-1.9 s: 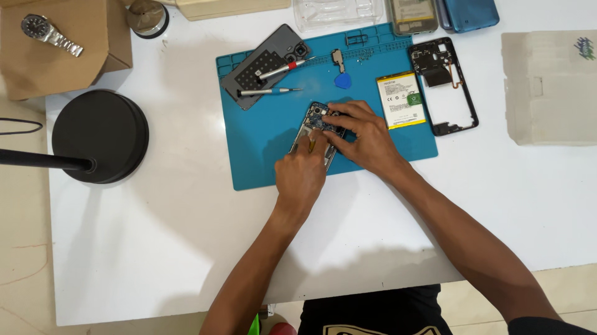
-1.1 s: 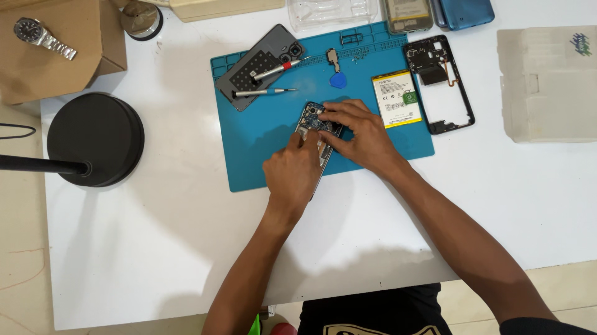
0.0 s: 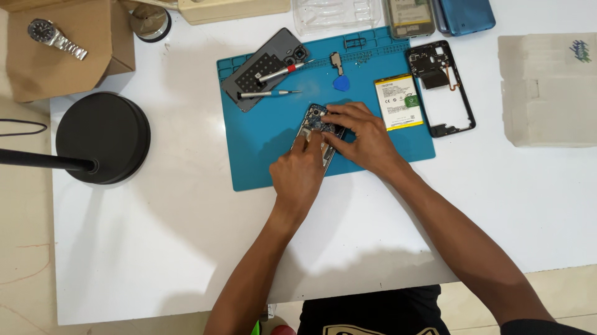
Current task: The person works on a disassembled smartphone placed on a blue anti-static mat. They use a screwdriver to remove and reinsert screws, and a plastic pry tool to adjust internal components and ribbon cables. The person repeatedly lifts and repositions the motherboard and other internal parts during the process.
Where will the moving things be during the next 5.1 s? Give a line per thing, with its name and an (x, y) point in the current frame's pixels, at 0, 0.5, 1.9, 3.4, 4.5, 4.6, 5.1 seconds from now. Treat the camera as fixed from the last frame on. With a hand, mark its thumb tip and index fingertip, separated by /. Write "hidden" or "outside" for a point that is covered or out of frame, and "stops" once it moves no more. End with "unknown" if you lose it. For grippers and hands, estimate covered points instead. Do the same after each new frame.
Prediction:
small yellow-handled tool: hidden hidden hidden (315, 147) (310, 146) (307, 146) (304, 138)
right hand: (326, 139)/(324, 119) (327, 141)/(322, 119) (326, 143)/(322, 121) (330, 140)/(325, 122) (329, 139)/(325, 120) (326, 139)/(325, 120) (334, 123)/(332, 115)

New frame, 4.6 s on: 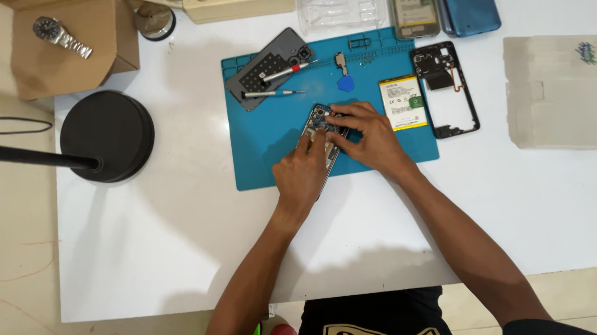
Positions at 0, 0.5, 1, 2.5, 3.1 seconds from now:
opened smartphone with exposed motherboard: (319, 150) (319, 152) (320, 150) (312, 125) (310, 125)
small yellow-handled tool: (310, 146) (307, 138) (293, 136) (292, 135) hidden
left hand: (322, 140)/(321, 127) (316, 132)/(310, 128) (325, 145)/(293, 151) (301, 132)/(292, 136) (316, 136)/(316, 125)
right hand: (329, 139)/(328, 120) (337, 123)/(335, 115) (339, 114)/(346, 113) (343, 123)/(336, 99) (342, 126)/(334, 104)

